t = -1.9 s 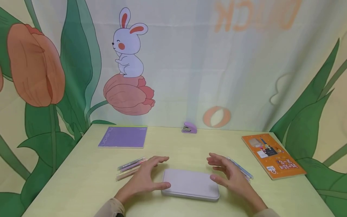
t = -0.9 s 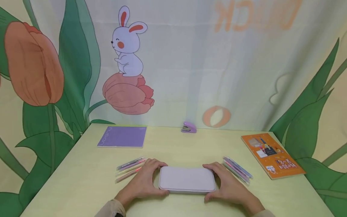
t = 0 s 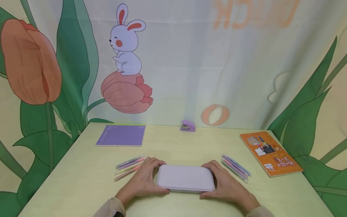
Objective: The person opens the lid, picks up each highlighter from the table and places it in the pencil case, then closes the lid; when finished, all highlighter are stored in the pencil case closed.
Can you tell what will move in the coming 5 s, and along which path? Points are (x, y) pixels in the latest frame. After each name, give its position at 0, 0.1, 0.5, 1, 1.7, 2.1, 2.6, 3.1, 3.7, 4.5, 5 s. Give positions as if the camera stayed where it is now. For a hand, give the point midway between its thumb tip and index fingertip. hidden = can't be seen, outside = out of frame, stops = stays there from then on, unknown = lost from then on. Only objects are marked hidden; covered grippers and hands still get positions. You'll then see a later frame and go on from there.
gray highlighter: (129, 162) (129, 162) (129, 162) (129, 162) (129, 162) (129, 162) (129, 162) (129, 162) (130, 161) (128, 155) (136, 156)
left hand: (169, 173) (169, 173) (169, 173) (166, 174) (167, 173) (167, 173) (160, 157) (140, 147) (137, 153) (137, 151) (146, 151)
right hand: (198, 175) (198, 175) (200, 169) (209, 160) (209, 160) (205, 171) stops

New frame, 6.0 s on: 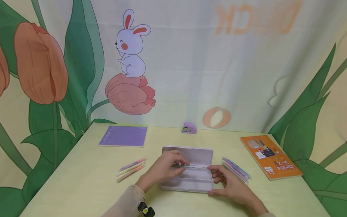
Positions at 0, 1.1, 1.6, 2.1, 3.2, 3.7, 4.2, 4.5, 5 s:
pink highlighter: (133, 165) (133, 165) (133, 165) (133, 165) (133, 165) (133, 160) (133, 151) (140, 151) (146, 152)
left hand: (186, 162) (182, 153) (154, 145) (141, 151) (141, 157) (138, 156) (140, 147) (146, 148) (151, 149)

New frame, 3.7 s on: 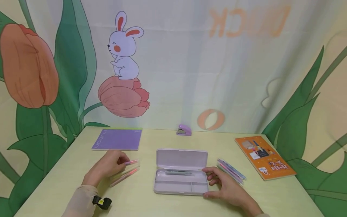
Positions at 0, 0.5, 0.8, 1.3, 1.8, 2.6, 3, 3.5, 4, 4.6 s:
pink highlighter: (127, 164) (127, 155) (134, 154) (140, 156) (154, 161) (181, 169) (182, 177) stops
left hand: (133, 160) (135, 151) (141, 151) (146, 152) (158, 158) (181, 164) (184, 164) (177, 162) (151, 154) (137, 156)

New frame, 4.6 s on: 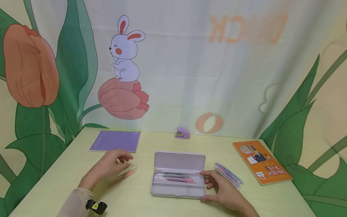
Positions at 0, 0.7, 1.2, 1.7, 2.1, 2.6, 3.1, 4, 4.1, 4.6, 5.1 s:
yellow highlighter: (126, 172) (125, 172) (123, 167) (132, 162) (145, 164) (159, 170) (176, 173) (178, 182) stops
left hand: (135, 158) (132, 165) (130, 161) (141, 158) (152, 160) (165, 165) (180, 168) (182, 170) (180, 168) (163, 159) (139, 161)

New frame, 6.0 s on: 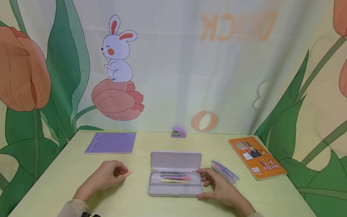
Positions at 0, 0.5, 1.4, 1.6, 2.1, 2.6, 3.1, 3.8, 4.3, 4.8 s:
orange highlighter: (122, 177) (121, 178) (133, 173) (147, 171) (170, 172) (178, 174) (176, 179) stops
left hand: (131, 171) (131, 172) (143, 169) (154, 167) (174, 167) (182, 170) (179, 168) (159, 169) (155, 176) (156, 177)

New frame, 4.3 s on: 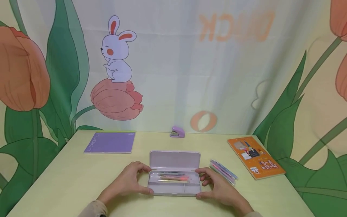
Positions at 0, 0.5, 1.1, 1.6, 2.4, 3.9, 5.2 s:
blue highlighter: (224, 169) (224, 169) (224, 169) (225, 169) (225, 162) (173, 173) (174, 174)
green highlighter: (222, 175) (222, 175) (222, 175) (222, 175) (214, 182) hidden (209, 186)
right hand: (194, 177) (196, 175) (225, 157) (224, 164) (220, 158) (182, 162) (217, 161)

